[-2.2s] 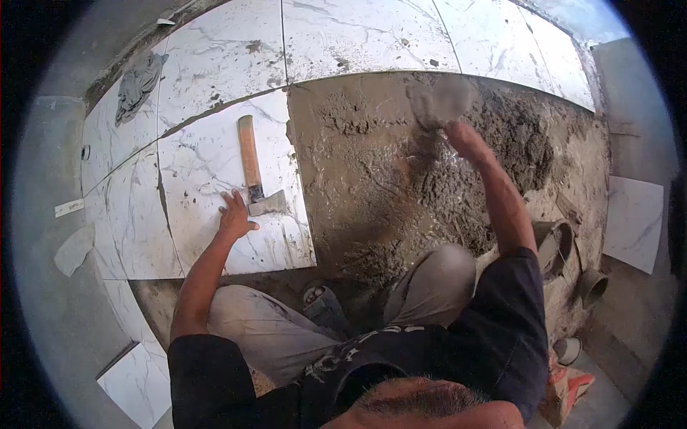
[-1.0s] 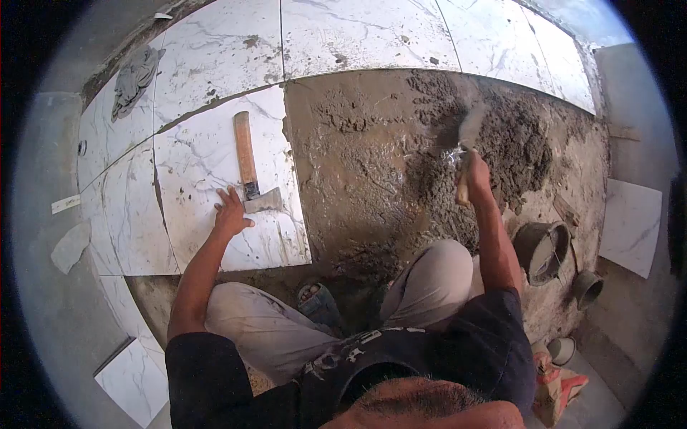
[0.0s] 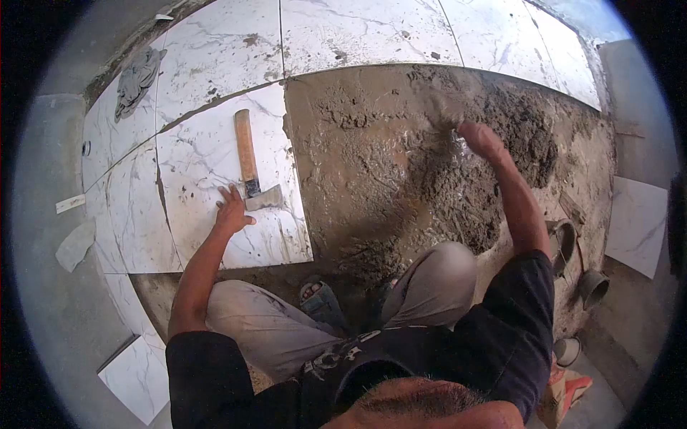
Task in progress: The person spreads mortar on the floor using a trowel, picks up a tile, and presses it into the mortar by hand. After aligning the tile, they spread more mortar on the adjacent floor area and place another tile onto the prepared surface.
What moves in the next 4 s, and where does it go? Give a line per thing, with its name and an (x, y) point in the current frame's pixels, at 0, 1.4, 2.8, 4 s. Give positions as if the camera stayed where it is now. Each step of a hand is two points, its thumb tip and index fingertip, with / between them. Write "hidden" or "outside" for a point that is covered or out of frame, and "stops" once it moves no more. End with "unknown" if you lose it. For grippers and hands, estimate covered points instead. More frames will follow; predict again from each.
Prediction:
metal trowel with wooden handle: (447, 115) (444, 94) (472, 102) (470, 113)
right hand: (459, 125)/(466, 126) (441, 103)/(440, 107) (480, 111)/(476, 117) (473, 125)/(470, 133)

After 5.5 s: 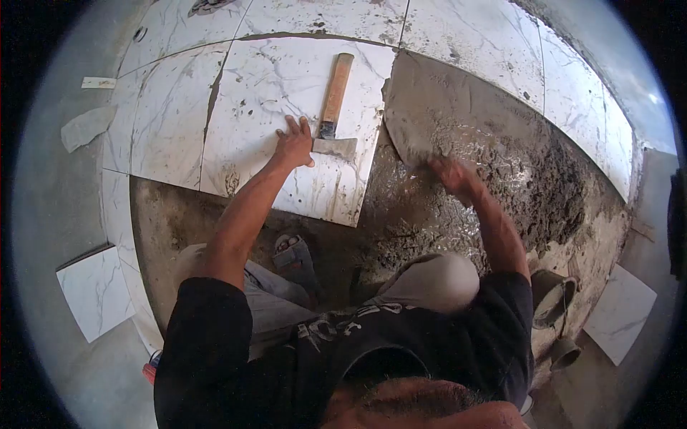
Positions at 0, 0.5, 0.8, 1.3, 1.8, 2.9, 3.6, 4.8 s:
metal trowel with wooden handle: (416, 148) (468, 154) (475, 141) (481, 140) (454, 162) (487, 276) (515, 252) (548, 227)
left hand: (311, 161)/(301, 117) (309, 161)/(301, 118) (309, 162)/(301, 117) (309, 161)/(302, 117) (308, 161)/(300, 117) (424, 132)/(422, 127) (376, 232)/(373, 228) (312, 191)/(290, 148)
right hand: (438, 168)/(438, 158) (486, 173)/(486, 167) (492, 154)/(489, 155) (502, 152)/(509, 154) (469, 182)/(474, 187) (487, 295)/(476, 306) (506, 264)/(511, 263) (545, 241)/(542, 242)

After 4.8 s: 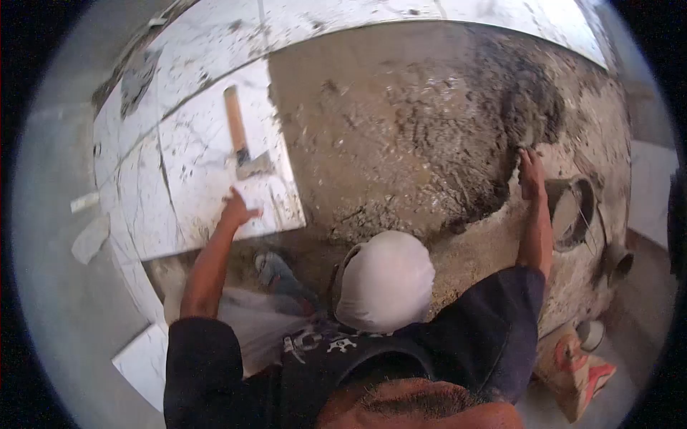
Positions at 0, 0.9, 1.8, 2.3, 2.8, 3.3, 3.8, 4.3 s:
metal trowel with wooden handle: (522, 131) (412, 102) (359, 113) (398, 121) (404, 101) (443, 95) (485, 168) (489, 184)
left hand: (260, 211)/(229, 185) (261, 202)/(246, 188) stops
right hand: (526, 147)/(524, 151) (418, 140)/(428, 140) (372, 135)/(374, 139) (405, 146)/(415, 146) (405, 128)/(413, 128) (433, 120)/(445, 126) (476, 181)/(480, 189) (478, 200)/(481, 208)

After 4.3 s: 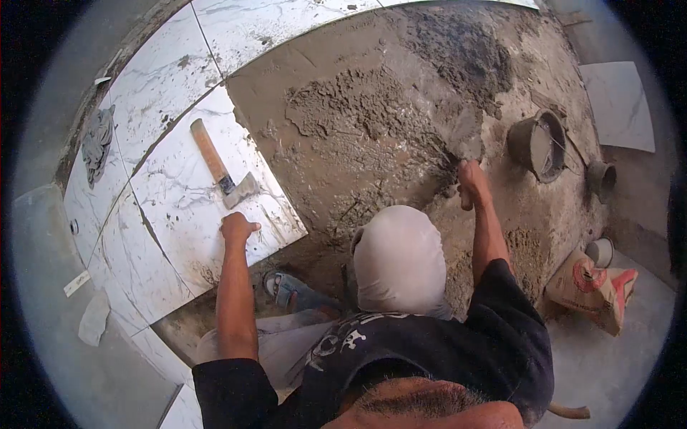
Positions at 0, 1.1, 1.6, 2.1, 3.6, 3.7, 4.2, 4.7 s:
metal trowel with wooden handle: (465, 142) (465, 137) (467, 157) (461, 151) (430, 145) (403, 140) (392, 99) (397, 139)
right hand: (459, 159)/(464, 166) (459, 154)/(461, 161) (460, 172)/(461, 180) (452, 162)/(457, 165) (429, 172)/(430, 165) (409, 162)/(410, 162) (401, 118)/(399, 126) (403, 165)/(404, 163)

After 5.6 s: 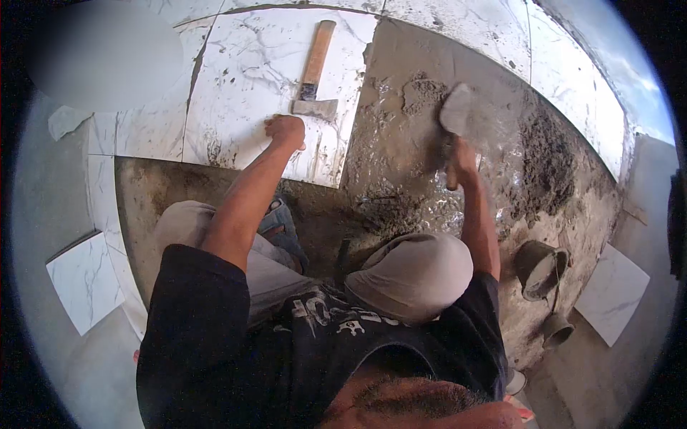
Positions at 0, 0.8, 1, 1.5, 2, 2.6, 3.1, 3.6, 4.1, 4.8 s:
metal trowel with wooden handle: (455, 117) (444, 112) (437, 122) (464, 103) (451, 126) (396, 124) (441, 100) (411, 98) (390, 114) (399, 68)
right hand: (454, 142)/(452, 136) (459, 133)/(455, 144) (458, 142)/(455, 151) (484, 114)/(488, 114) (474, 139)/(482, 141) (410, 144)/(410, 149) (459, 118)/(462, 113) (418, 117)/(416, 122) (404, 137)/(407, 138) (414, 96)/(419, 93)

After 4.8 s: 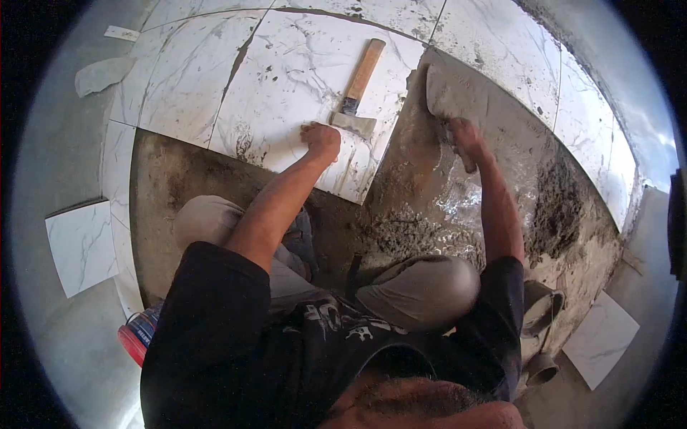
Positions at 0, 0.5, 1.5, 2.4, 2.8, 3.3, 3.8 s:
metal trowel with wooden handle: (440, 100) (423, 158) (445, 108) (439, 168) (547, 225) (574, 245) (552, 239)
right hand: (450, 129)/(453, 127) (453, 171)/(456, 170) (468, 119)/(473, 123) (452, 195)/(452, 199) (536, 228)/(534, 235) (563, 246)/(558, 250) (545, 243)/(542, 248)

